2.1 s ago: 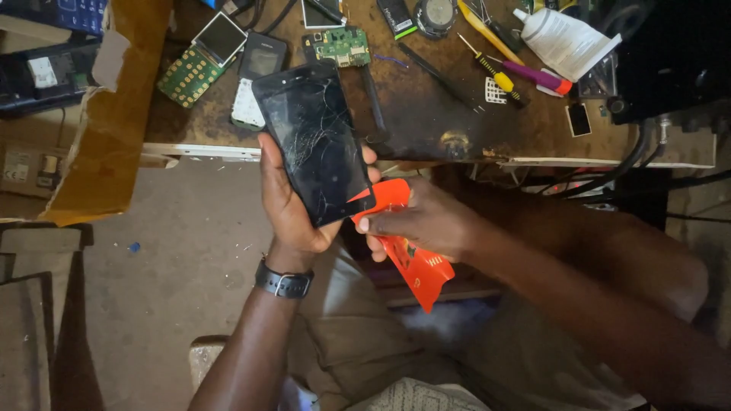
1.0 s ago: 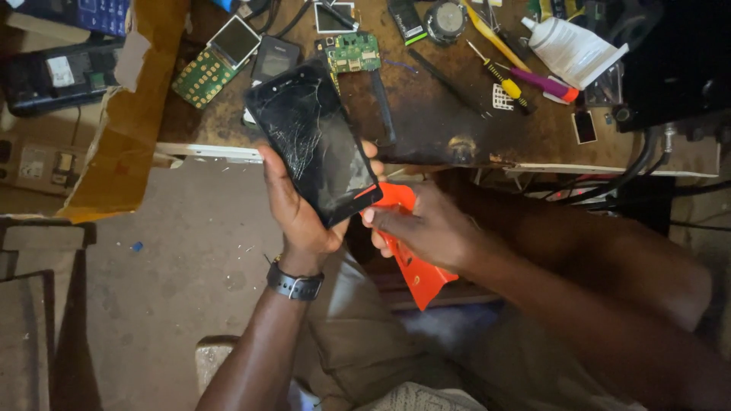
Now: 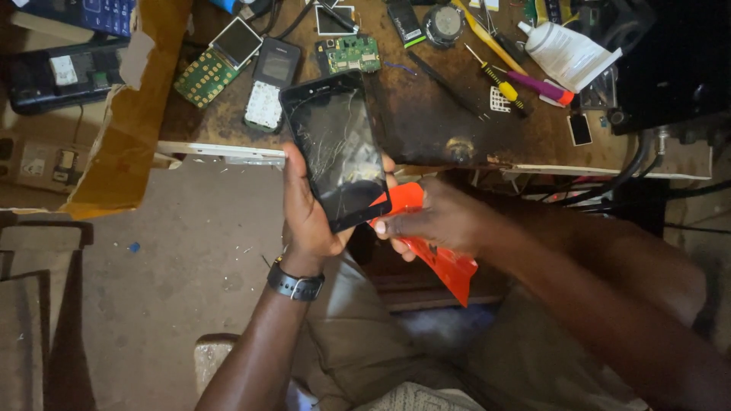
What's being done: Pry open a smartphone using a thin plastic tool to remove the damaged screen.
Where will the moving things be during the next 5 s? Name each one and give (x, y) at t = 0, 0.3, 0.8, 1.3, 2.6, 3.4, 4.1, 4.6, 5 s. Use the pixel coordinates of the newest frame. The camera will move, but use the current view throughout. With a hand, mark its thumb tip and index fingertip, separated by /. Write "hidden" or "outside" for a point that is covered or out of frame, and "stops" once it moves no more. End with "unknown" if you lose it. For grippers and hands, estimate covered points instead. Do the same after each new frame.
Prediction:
black smartphone with cracked screen: (336, 151) (332, 147) (320, 143) (311, 142) (325, 145) (344, 158) (370, 168) (382, 176) (383, 186)
thin orange plastic card: (425, 240) (423, 239) (408, 235) (405, 246) (422, 224) (435, 195) (441, 182) (454, 170) (456, 174)
left hand: (287, 150)/(382, 151) (284, 148)/(370, 149) (268, 150)/(363, 143) (265, 149)/(345, 131) (275, 147)/(359, 124) (301, 144)/(358, 125) (325, 153)/(394, 146) (331, 167)/(412, 185) (337, 172)/(418, 189)
right hand: (378, 228)/(392, 240) (378, 227)/(382, 233) (372, 216)/(373, 219) (373, 213)/(378, 215) (392, 195)/(406, 204) (408, 165)/(420, 175) (417, 147)/(420, 165) (433, 132)/(437, 144) (429, 137)/(436, 128)

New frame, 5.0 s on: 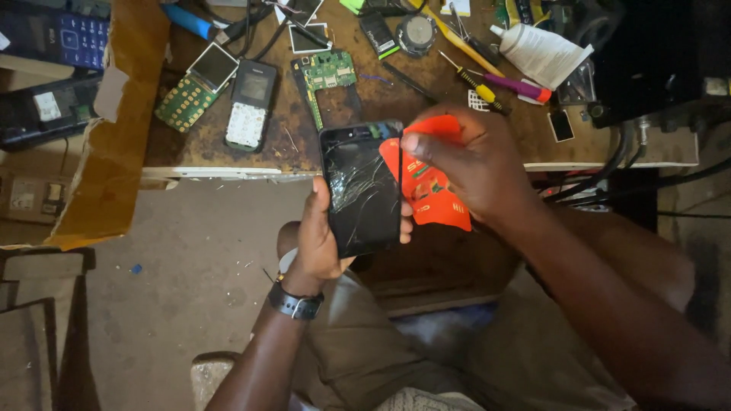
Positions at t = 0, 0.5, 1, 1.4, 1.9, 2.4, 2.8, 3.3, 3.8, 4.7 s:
black smartphone with cracked screen: (363, 190) (364, 186) (365, 188) (366, 190) (366, 193) (387, 205) (396, 205) (385, 185) (376, 203) (359, 225)
thin orange plastic card: (431, 174) (427, 167) (429, 162) (437, 153) (435, 149) (423, 128) (409, 112) (458, 159) (458, 176) (442, 222)
left hand: (317, 179)/(398, 191) (315, 176)/(400, 188) (318, 178)/(400, 191) (320, 180)/(399, 196) (322, 184)/(398, 193) (389, 257)/(385, 173) (417, 251)/(383, 172) (351, 225)/(401, 196) (328, 197)/(406, 193) (302, 228)/(399, 199)
right hand: (401, 139)/(407, 129) (406, 128)/(413, 115) (410, 124)/(412, 112) (410, 131)/(414, 118) (407, 133)/(408, 126) (447, 139)/(430, 146) (452, 131)/(429, 134) (434, 141)/(436, 126) (434, 157)/(433, 142) (424, 219)/(411, 225)

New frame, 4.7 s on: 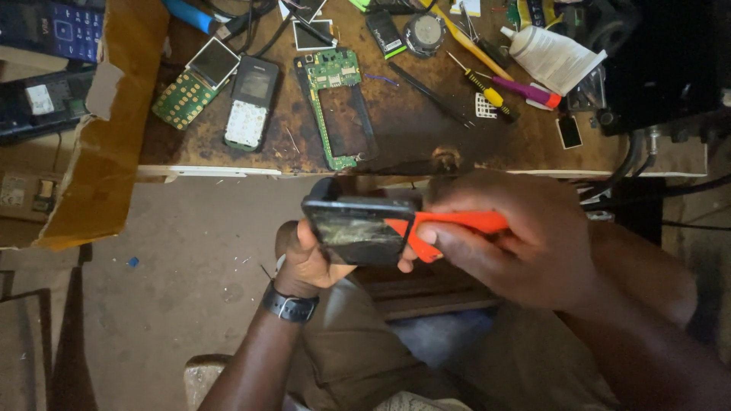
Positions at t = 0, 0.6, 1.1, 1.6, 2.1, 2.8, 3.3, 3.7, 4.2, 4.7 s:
black smartphone with cracked screen: (361, 228) (341, 210) (345, 198) (310, 171) (317, 169) (304, 162) (330, 172) (332, 177) (329, 174) (322, 175)
thin orange plastic card: (448, 229) (421, 245) (434, 244) (419, 261) (419, 260) (400, 227) (417, 244) (413, 244) (408, 241) (400, 236)
left hand: (303, 231)/(402, 202) (290, 196)/(352, 179) (293, 184)/(357, 167) (257, 168)/(347, 161) (265, 162)/(347, 151) (251, 161)/(313, 129) (278, 160)/(333, 140) (283, 160)/(335, 147) (282, 157)/(335, 144) (276, 153)/(326, 139)
right hand: (429, 226)/(415, 231) (400, 227)/(398, 222) (401, 220)/(397, 199) (376, 231)/(379, 206) (373, 223)/(385, 206) (389, 241)/(410, 227) (381, 221)/(382, 222) (371, 229)/(407, 227) (390, 219)/(371, 204) (388, 214)/(390, 213)

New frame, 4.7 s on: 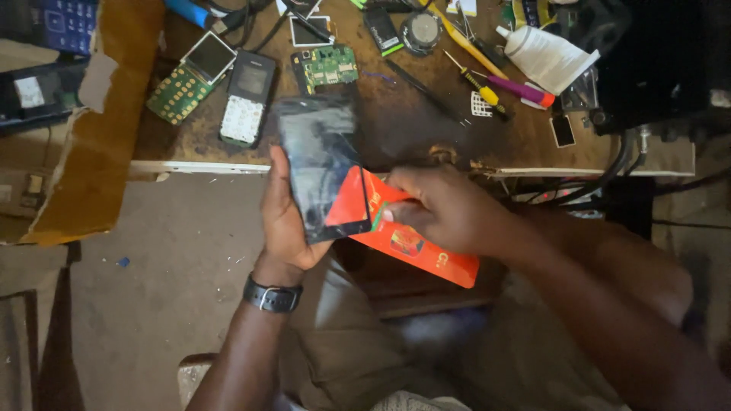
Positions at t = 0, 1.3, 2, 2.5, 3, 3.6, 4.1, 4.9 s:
black smartphone with cracked screen: (323, 169) (337, 169) (329, 169) (325, 167) (319, 160) (339, 168) (338, 164) (309, 158)
left hand: (277, 146)/(328, 133) (294, 143)/(344, 137) (283, 146)/(331, 140) (277, 146)/(324, 141) (271, 145)/(314, 129) (297, 144)/(342, 139) (294, 139)/(347, 134) (257, 151)/(305, 126)
right hand: (390, 208)/(391, 207) (384, 207)/(395, 206) (380, 202)/(388, 201) (378, 203)/(385, 196) (376, 214)/(383, 203) (377, 229)/(391, 217) (382, 227)/(373, 208) (370, 224)/(373, 226)

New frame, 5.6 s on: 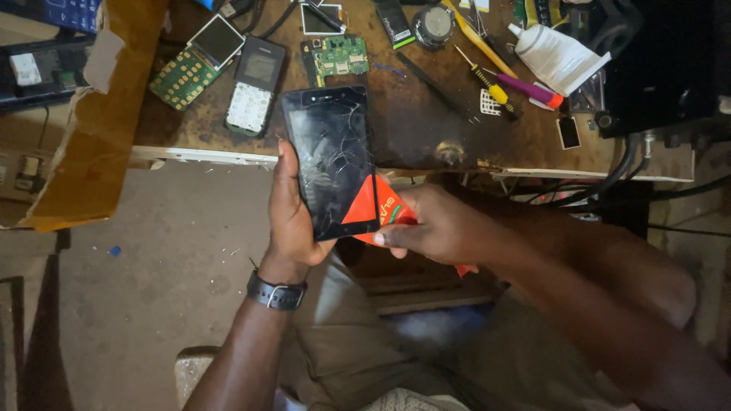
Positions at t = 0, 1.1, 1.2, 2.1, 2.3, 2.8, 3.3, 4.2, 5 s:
black smartphone with cracked screen: (331, 163) (324, 157) (319, 157) (301, 150) (299, 150) (293, 152) (293, 154) (297, 151) (278, 164)
thin orange plastic card: (405, 225) (400, 223) (398, 223) (390, 233) (388, 235) (378, 244) (373, 249) (370, 255) (377, 245)
left hand: (286, 142)/(333, 127) (279, 148)/(328, 126) (275, 148)/(327, 125) (264, 169)/(325, 142) (251, 168)/(333, 147) (246, 169)/(350, 144) (243, 166)/(347, 138) (250, 169)/(351, 136) (208, 174)/(306, 132)
right hand: (381, 234)/(386, 241) (375, 231)/(381, 242) (373, 233)/(377, 239) (355, 225)/(355, 217) (353, 224)/(354, 217) (339, 222)/(339, 220) (335, 229)/(336, 230) (329, 236)/(330, 234) (342, 227)/(341, 234)

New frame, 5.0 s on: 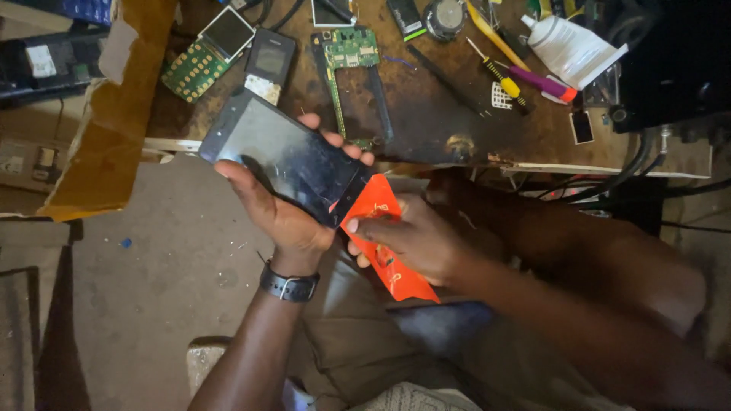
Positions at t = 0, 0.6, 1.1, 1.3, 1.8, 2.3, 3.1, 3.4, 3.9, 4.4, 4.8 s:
black smartphone with cracked screen: (287, 159) (291, 155) (285, 159) (285, 158) (309, 161) (396, 149) (413, 213) (404, 208) (391, 199) (382, 192) (370, 179)
thin orange plastic card: (385, 241) (380, 249) (378, 257) (383, 248) (418, 224) (534, 154) (507, 159) (496, 160) (492, 166) (463, 203) (459, 193)
left hand: (218, 168)/(315, 126) (237, 170)/(326, 128) (237, 171)/(314, 128) (248, 169)/(301, 120) (339, 206)/(313, 101) (311, 272)/(388, 236) (379, 209)/(434, 205) (372, 184)/(429, 203) (350, 179)/(414, 188) (344, 169)/(409, 181) (323, 157)/(397, 173)
right hand: (349, 222)/(348, 230) (352, 226)/(347, 226) (348, 228)/(334, 223) (359, 213)/(354, 214) (385, 192)/(384, 190) (495, 149)/(502, 146) (494, 171)/(473, 160) (484, 165)/(465, 165) (477, 160)/(455, 132) (431, 182)/(422, 125) (434, 188)/(428, 125)

